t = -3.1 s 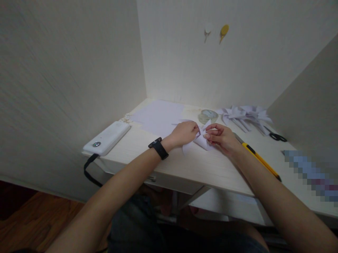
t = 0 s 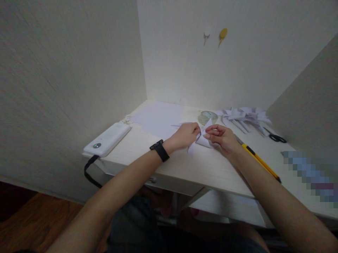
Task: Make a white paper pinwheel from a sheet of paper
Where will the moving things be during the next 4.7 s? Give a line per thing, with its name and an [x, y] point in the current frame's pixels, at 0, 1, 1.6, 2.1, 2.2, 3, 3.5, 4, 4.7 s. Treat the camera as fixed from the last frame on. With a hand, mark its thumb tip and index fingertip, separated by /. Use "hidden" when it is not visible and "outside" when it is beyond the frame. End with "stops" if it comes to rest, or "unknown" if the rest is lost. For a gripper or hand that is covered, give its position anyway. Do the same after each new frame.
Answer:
white paper pinwheel: [202, 137] [202, 136] [202, 137] [202, 135] [202, 135] [202, 136] [202, 136] [204, 134] [205, 123]
left hand: [199, 129]/[199, 135] [200, 129]/[200, 135] [199, 128]/[199, 134] [199, 130]/[199, 134] [198, 130]/[199, 134] [202, 131]/[198, 129] [205, 131]/[197, 127] [203, 127]/[200, 125] [204, 127]/[201, 122]
right hand: [205, 137]/[208, 131] [204, 137]/[207, 129] [205, 136]/[209, 129] [203, 136]/[206, 132] [203, 136]/[206, 132] [202, 136]/[207, 130] [203, 134]/[208, 130] [205, 131]/[209, 128] [210, 126]/[215, 122]

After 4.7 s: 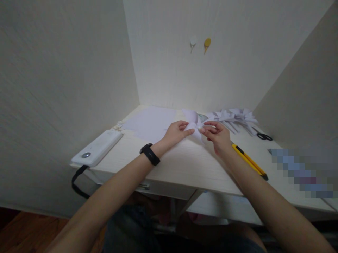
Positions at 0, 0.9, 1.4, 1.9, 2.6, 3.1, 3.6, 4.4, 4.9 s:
white paper pinwheel: [195, 126] [196, 125] [201, 121] [202, 120] [201, 121] [201, 122] stops
left hand: [194, 131]/[191, 126] [196, 132]/[193, 126] [198, 134]/[197, 123] [198, 133]/[195, 119] [198, 133]/[195, 122] [199, 134]/[197, 122] [198, 134]/[196, 122] [199, 136]/[197, 123] [199, 136]/[198, 125]
right hand: [200, 129]/[205, 125] [201, 128]/[204, 128] [206, 130]/[201, 128] [204, 131]/[200, 127] [204, 131]/[199, 129] [204, 130]/[199, 129] [204, 131]/[199, 129] [203, 132]/[198, 130] [203, 133]/[197, 132]

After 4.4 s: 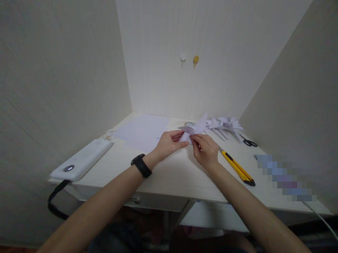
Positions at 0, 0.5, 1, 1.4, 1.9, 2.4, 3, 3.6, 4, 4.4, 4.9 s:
white paper pinwheel: [192, 131] [191, 132] [190, 133] [188, 135] [186, 135] [190, 137] [191, 139] [190, 141] [190, 142] [187, 141] [185, 139]
left hand: [190, 145]/[188, 132] [191, 145]/[190, 134] [188, 142]/[189, 139] [181, 139]/[188, 136] [182, 141]/[187, 141] [184, 138]/[182, 144] [183, 140]/[183, 144] [184, 138]/[181, 144] [185, 138]/[186, 143] [186, 140]/[183, 146] [187, 139]/[181, 146]

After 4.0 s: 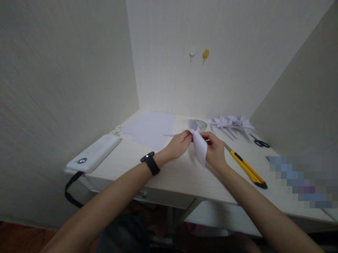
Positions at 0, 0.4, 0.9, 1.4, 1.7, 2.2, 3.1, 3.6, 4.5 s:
white paper pinwheel: [198, 139] [195, 138] [193, 136] [191, 135] [188, 135] [193, 135] [195, 139] [197, 139] [202, 139]
left hand: [193, 135]/[194, 140] [193, 137]/[190, 143] [195, 136]/[189, 143] [194, 135]/[190, 140] [191, 133]/[190, 134] [196, 140]/[190, 143] [192, 133]/[189, 141] [193, 135]/[190, 140] [192, 133]/[191, 138]

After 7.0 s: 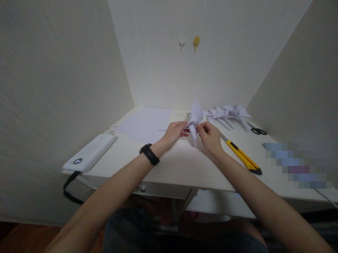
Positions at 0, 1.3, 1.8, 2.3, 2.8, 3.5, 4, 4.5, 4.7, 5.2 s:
white paper pinwheel: [194, 123] [194, 121] [194, 122] [192, 128] [189, 130] [193, 137] [200, 122] [211, 118] [212, 118] [212, 122]
rolled white paper stick: [163, 130] [163, 130] [163, 130] [163, 130] [163, 130] [163, 130] [170, 130] [175, 130] [176, 130] [181, 126]
left hand: [190, 122]/[193, 128] [189, 122]/[192, 128] [188, 123]/[192, 128] [188, 128]/[188, 128] [191, 133]/[189, 135] [192, 136]/[188, 136] [188, 118]/[187, 119] [182, 129]/[182, 132] [181, 129]/[180, 130] [187, 124]/[187, 124]
right hand: [197, 125]/[197, 131] [197, 126]/[196, 129] [196, 127]/[195, 130] [194, 130]/[193, 132] [191, 131]/[199, 118] [191, 143]/[193, 135] [200, 129]/[202, 120] [209, 124]/[212, 120] [210, 123]/[214, 120] [209, 129]/[210, 120]

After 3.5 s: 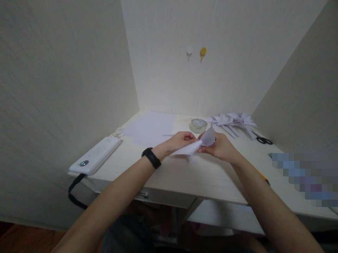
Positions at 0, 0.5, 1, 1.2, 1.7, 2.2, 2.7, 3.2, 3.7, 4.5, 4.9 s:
white paper pinwheel: [200, 143] [207, 129] [217, 125] [218, 125] [219, 130] [220, 136] [221, 137] [225, 137] [227, 137] [218, 134] [211, 132]
rolled white paper stick: [168, 136] [175, 135] [180, 135] [181, 135] [187, 132] [197, 141] [198, 144] [202, 145] [200, 153] [197, 157] [190, 156]
left hand: [199, 143]/[194, 142] [194, 124]/[193, 125] [187, 134]/[187, 137] [186, 134]/[185, 136] [193, 130]/[193, 130] [205, 138]/[209, 133] [210, 140]/[213, 136] [214, 141]/[219, 138] [214, 142]/[218, 137] [209, 139]/[215, 136] [204, 137]/[211, 137]
right hand: [197, 149]/[199, 142] [207, 136]/[209, 127] [215, 131]/[219, 127] [217, 130]/[220, 127] [216, 136]/[217, 127] [215, 145]/[213, 138] [215, 146]/[215, 138] [217, 144]/[218, 137] [217, 142]/[217, 135] [214, 142]/[214, 135] [212, 139]/[209, 128]

